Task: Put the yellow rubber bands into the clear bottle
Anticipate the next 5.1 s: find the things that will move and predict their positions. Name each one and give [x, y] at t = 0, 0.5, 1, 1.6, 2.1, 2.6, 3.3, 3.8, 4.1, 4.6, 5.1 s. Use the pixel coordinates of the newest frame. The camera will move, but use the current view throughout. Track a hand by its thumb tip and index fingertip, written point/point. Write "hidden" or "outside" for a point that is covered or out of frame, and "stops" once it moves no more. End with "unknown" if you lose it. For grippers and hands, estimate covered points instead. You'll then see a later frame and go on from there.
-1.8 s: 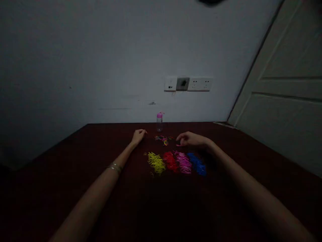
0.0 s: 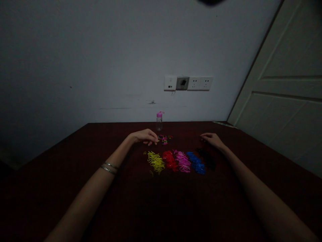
yellow rubber band: [156, 143] [152, 149] hidden hidden hidden hidden hidden hidden hidden hidden hidden
yellow rubber band: [165, 141] [165, 141] [166, 142] [164, 138] [171, 135] [156, 152] [156, 155] hidden hidden hidden hidden
pink rubber band: [165, 143] [165, 143] [165, 143] [165, 143] [167, 146] [167, 146] [167, 146] [167, 146] [167, 146] [166, 145] [176, 148]
left hand: [156, 142]/[158, 143] [151, 145]/[153, 147] [149, 138]/[150, 141] [149, 138]/[149, 141] [148, 138]/[149, 141] [147, 139]/[149, 141] [147, 139]/[149, 141] [154, 138]/[155, 140] [167, 147]/[167, 146] [163, 146]/[164, 147] [173, 148]/[174, 149]
right hand: [202, 137]/[200, 137] [198, 136]/[195, 135] [170, 143]/[166, 143] [167, 141]/[163, 138] [173, 135]/[170, 130] [158, 153]/[149, 149] [161, 153]/[150, 153] [175, 133]/[170, 130] [196, 127]/[194, 127] [205, 132]/[203, 132] [204, 132]/[203, 133]

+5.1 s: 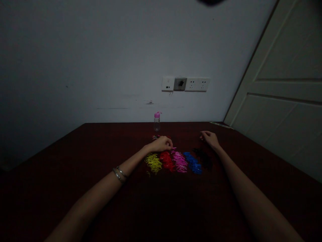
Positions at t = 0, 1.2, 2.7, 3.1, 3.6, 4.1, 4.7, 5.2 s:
black rubber band: hidden hidden hidden [154, 138] [156, 136] [170, 140] [177, 144] [200, 149]
pink rubber band: hidden hidden hidden [155, 138] [157, 137] [171, 139] [184, 128] [188, 125]
left hand: [171, 149]/[172, 150] [149, 130]/[147, 133] [153, 136]/[152, 137] [153, 140]/[154, 140] [154, 137]/[155, 137] [169, 139]/[170, 140] [176, 143]/[177, 143] [199, 149]/[198, 147]
right hand: [202, 132]/[200, 133] [196, 133]/[194, 132] [177, 138]/[172, 135] [192, 133]/[188, 131] [192, 132]/[189, 130] [177, 142]/[171, 140] [187, 130]/[185, 131] [191, 125]/[190, 127]

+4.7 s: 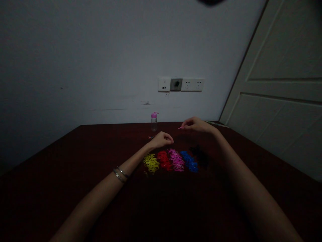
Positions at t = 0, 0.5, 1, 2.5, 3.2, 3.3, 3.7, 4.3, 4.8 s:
black rubber band: [174, 143] [196, 148] hidden hidden hidden hidden hidden hidden hidden
pink rubber band: [153, 140] [153, 140] [153, 140] [167, 142] [171, 148] [171, 148] [171, 148] hidden hidden
yellow rubber band: hidden hidden hidden hidden [164, 138] [164, 138] [164, 138] [156, 142] [156, 148]
left hand: [172, 143]/[173, 143] [195, 148]/[195, 146] [153, 133]/[153, 134] [164, 143]/[165, 144] [145, 131]/[145, 130] [144, 131]/[144, 131] [144, 132]/[144, 132] [147, 137]/[147, 137] [147, 139]/[148, 139]
right hand: [183, 129]/[182, 130] [187, 125]/[186, 127] [184, 134]/[183, 135] [181, 141]/[178, 142] [177, 137]/[173, 138] [175, 137]/[171, 136] [166, 139]/[162, 135] [160, 143]/[154, 139] [159, 149]/[152, 145]

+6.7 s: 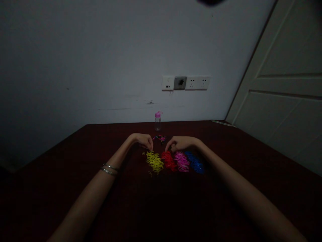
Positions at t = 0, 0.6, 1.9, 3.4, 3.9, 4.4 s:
red rubber band: [166, 152] [164, 158] hidden hidden hidden hidden
left hand: [152, 152]/[151, 152] [151, 147]/[152, 147] [152, 138]/[152, 138] [170, 140]/[170, 141] [149, 132]/[151, 133] [149, 135]/[151, 135]
right hand: [175, 152]/[166, 154] [170, 156]/[164, 160] [184, 136]/[180, 137] [185, 137]/[181, 138] [172, 140]/[168, 138] [164, 140]/[161, 139]

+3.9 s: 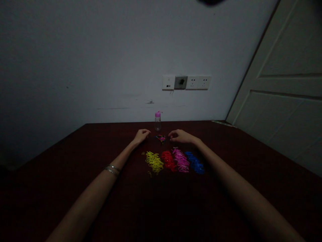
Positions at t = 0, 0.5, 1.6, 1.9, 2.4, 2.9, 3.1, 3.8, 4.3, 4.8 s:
pink rubber band: [162, 138] [162, 138] [163, 139] [166, 138] [175, 144] [176, 147] hidden hidden hidden hidden
left hand: [149, 132]/[151, 133] [149, 134]/[151, 135] [162, 139]/[163, 139] [161, 139]/[161, 140] [160, 140]/[160, 141] [161, 139]/[161, 141] [165, 140]/[165, 142] [153, 132]/[153, 131] [148, 132]/[149, 132] [150, 133]/[150, 134]
right hand: [172, 140]/[168, 138] [164, 140]/[161, 139] [166, 140]/[163, 140] [168, 139]/[166, 137] [176, 142]/[172, 141] [180, 141]/[175, 139] [181, 138]/[176, 137] [174, 140]/[170, 140] [163, 143]/[163, 143] [170, 137]/[168, 138]

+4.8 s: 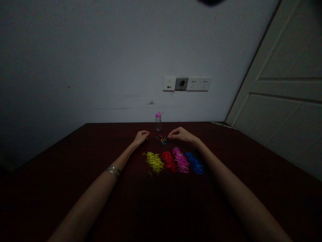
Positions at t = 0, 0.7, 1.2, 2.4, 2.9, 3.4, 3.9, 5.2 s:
blue rubber band: [168, 138] [170, 137] [173, 139] [187, 151] hidden hidden hidden hidden
red rubber band: [168, 138] [169, 137] [171, 139] [163, 150] hidden hidden hidden hidden
black rubber band: hidden hidden hidden hidden hidden [161, 143] [161, 142] [195, 139]
left hand: [150, 133]/[150, 134] [166, 139]/[168, 137] [171, 140]/[172, 140] [162, 150]/[164, 150] [160, 144]/[158, 143] [159, 145]/[160, 145] [160, 144]/[160, 143] [191, 142]/[194, 139]
right hand: [170, 138]/[168, 138] [173, 137]/[170, 137] [174, 138]/[172, 138] [189, 150]/[188, 151] [188, 142]/[187, 144] [188, 141]/[187, 143] [188, 141]/[187, 143] [199, 133]/[197, 135]

